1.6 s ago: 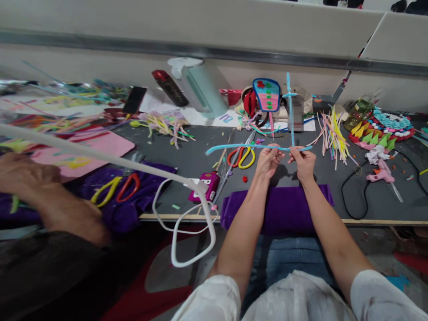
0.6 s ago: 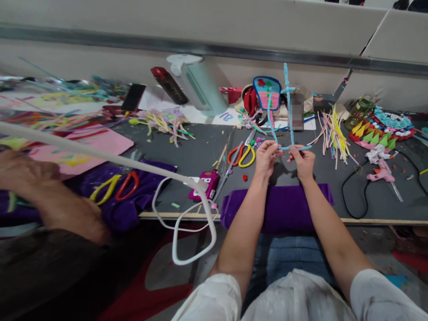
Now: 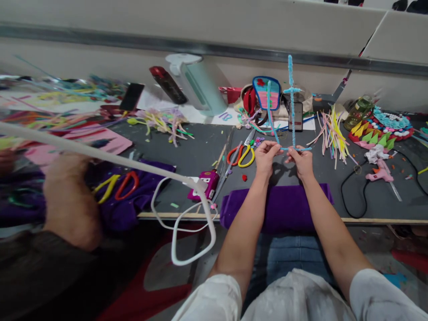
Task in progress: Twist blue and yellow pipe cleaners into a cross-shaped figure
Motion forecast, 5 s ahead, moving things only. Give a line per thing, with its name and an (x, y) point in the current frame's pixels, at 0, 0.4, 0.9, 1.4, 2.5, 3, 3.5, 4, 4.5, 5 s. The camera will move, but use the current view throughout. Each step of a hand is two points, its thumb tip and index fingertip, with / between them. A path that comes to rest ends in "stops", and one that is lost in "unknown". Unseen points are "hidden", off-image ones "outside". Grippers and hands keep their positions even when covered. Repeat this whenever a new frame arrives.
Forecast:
light blue pipe cleaner cross figure: (293, 120) (294, 121) (297, 121) (295, 121) (287, 121) (292, 119) (293, 118) (286, 121) (281, 127) (278, 131)
left hand: (280, 145)/(277, 145) (281, 145)/(276, 145) (282, 145)/(277, 145) (281, 145)/(277, 145) (278, 148)/(274, 145) (279, 148)/(280, 139) (280, 146)/(280, 146) (277, 146)/(275, 142) (283, 155)/(287, 152) (274, 143)/(274, 145)

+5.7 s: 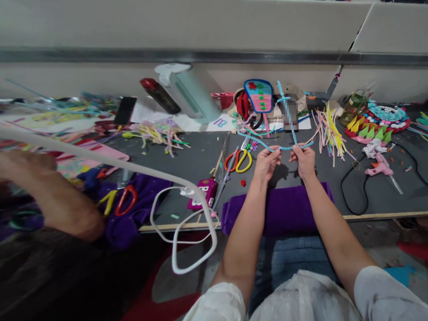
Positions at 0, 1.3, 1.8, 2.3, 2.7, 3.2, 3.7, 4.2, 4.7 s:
light blue pipe cleaner cross figure: (290, 125) (284, 127) (288, 124) (287, 124) (288, 124) (289, 122) (301, 120) (285, 144) (286, 149)
left hand: (280, 151)/(278, 149) (277, 148)/(277, 147) (280, 149)/(279, 147) (280, 149)/(277, 147) (280, 149)/(278, 147) (281, 149)/(279, 147) (288, 151)/(286, 144) (267, 151)/(272, 149) (260, 153)/(263, 152)
right hand: (294, 146)/(295, 147) (299, 143)/(295, 145) (292, 147)/(293, 146) (292, 147)/(293, 146) (293, 146)/(295, 146) (294, 146)/(296, 147) (300, 143)/(302, 142) (305, 142)/(302, 140) (309, 141)/(306, 142)

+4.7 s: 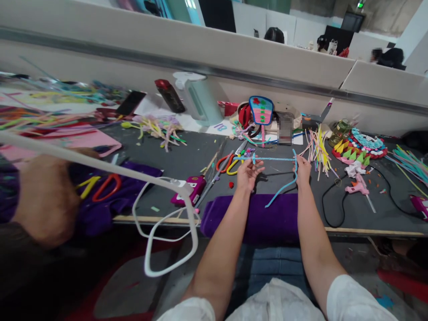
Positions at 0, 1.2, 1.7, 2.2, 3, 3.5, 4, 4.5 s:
light blue pipe cleaner cross figure: (276, 160) (274, 159) (275, 158) (275, 158) (268, 155) (270, 153) (270, 146) (282, 153)
left hand: (252, 160)/(255, 160) (252, 159)/(251, 164) (251, 159)/(250, 163) (253, 159)/(251, 164) (246, 159)/(245, 163) (247, 157)/(249, 158) (248, 158)/(249, 157) (265, 166)/(264, 162)

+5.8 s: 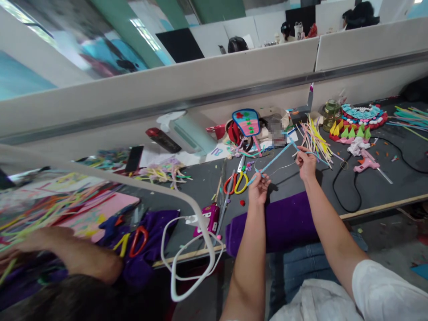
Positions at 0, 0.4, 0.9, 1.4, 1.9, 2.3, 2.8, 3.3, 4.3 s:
right hand: (299, 152)/(298, 149) (298, 151)/(297, 149) (296, 150)/(297, 146) (298, 147)/(295, 145) (308, 138)/(305, 140) (293, 137)/(297, 140) (294, 137)/(294, 141) (296, 135)/(297, 139) (297, 150)/(294, 141)

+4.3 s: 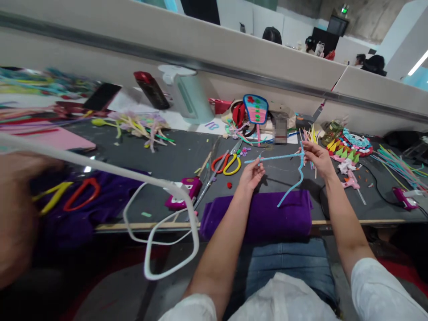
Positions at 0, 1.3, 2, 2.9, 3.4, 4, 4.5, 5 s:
light blue pipe cleaner cross figure: (282, 157) (284, 188) (282, 184) (287, 155) (279, 130) (281, 140) (278, 158) (270, 149)
left hand: (260, 158)/(261, 160) (281, 203)/(279, 204) (280, 199)/(279, 200) (278, 168)/(277, 161) (278, 150)/(275, 147) (277, 153)/(276, 148) (266, 153)/(275, 157) (271, 163)/(273, 155)
right hand: (305, 153)/(303, 144) (292, 204)/(290, 205) (294, 198)/(292, 198) (306, 156)/(305, 151) (293, 151)/(292, 150) (299, 152)/(298, 155) (297, 156)/(297, 160) (307, 152)/(304, 151)

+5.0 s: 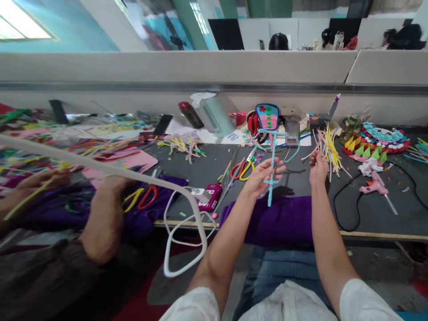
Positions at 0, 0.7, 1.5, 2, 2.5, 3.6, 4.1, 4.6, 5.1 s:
light blue pipe cleaner cross figure: (274, 154) (281, 145) (283, 143) (288, 143) (282, 141) (275, 142) stops
left hand: (274, 168)/(278, 160) (281, 155)/(284, 151) (286, 163)/(286, 160) (288, 165)/(289, 159) (287, 163)/(286, 161) (282, 161)/(282, 161) stops
right hand: (317, 154)/(315, 152) (289, 160)/(292, 162) (296, 158)/(296, 158) (294, 161)/(296, 161) (293, 161)/(295, 161) (283, 170)/(285, 172) (283, 168)/(282, 169) (281, 172)/(283, 173) (282, 168)/(283, 170)

